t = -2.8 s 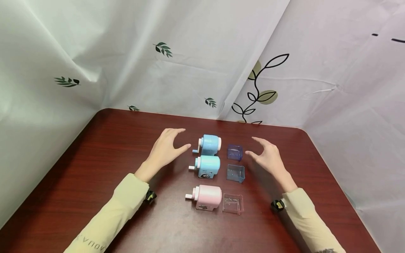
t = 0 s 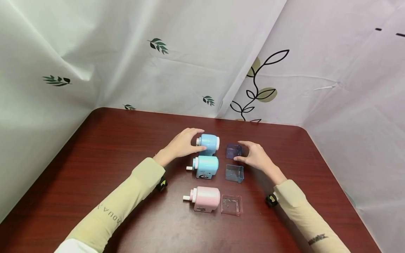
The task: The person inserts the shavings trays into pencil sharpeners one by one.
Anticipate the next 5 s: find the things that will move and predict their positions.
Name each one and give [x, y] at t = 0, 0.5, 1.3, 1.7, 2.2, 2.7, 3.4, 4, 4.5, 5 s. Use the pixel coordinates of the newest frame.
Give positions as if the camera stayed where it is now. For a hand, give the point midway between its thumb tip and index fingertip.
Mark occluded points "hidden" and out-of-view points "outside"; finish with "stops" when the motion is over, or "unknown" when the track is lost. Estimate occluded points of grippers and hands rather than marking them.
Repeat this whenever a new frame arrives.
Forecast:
translucent purple shavings tray: [234, 151] [234, 151] [234, 151] [234, 151] [234, 152] [233, 151] [230, 151] [226, 150] [224, 150] [223, 151]
right hand: [235, 151] [234, 152] [233, 153] [232, 152] [233, 153] [232, 154] [228, 152] [223, 151] [222, 152] [221, 152]

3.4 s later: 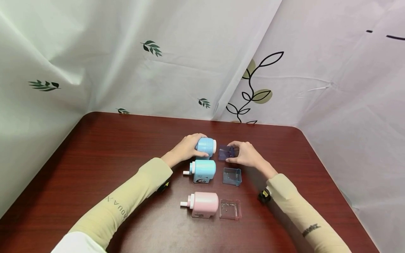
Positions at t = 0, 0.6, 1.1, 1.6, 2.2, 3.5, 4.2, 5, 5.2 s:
translucent purple shavings tray: [227, 153] [223, 152] [221, 153] [220, 154] [218, 154] [217, 153] [215, 154] stops
right hand: [225, 154] [220, 153] [219, 155] [217, 155] [215, 155] [211, 153] stops

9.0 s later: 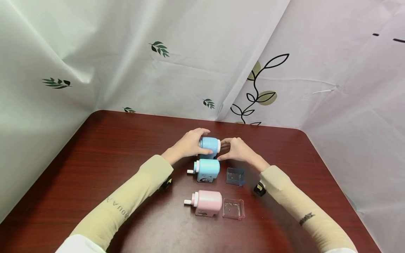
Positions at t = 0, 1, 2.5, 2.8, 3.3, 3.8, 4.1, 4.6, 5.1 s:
translucent gray-blue shavings tray: [235, 176] [235, 176] [235, 176] [235, 176] [235, 176] [235, 176] [232, 176] [228, 176] [226, 176]
left hand: [208, 142] [213, 151] [210, 171] [210, 171] unknown
right hand: [215, 153] [225, 156] [237, 178] [237, 179] [237, 180] [236, 180] [234, 179] [229, 178] [226, 177]

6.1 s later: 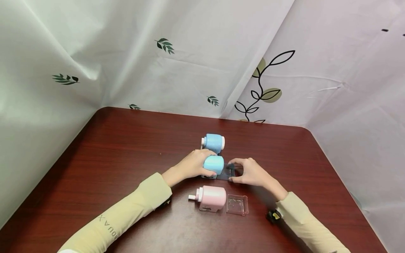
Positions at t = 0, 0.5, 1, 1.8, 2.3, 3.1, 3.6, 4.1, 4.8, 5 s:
right hand: [227, 174] [226, 174] [224, 173] [220, 172] stops

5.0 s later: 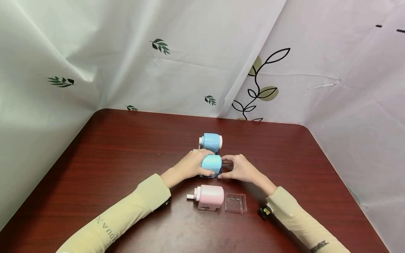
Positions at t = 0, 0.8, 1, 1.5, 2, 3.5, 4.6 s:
left hand: [212, 166] [212, 166] [212, 166] [212, 166] [212, 165] [214, 170] [212, 194]
right hand: [215, 171] [214, 171] [214, 171] [213, 171] [212, 171] [227, 172] [235, 202]

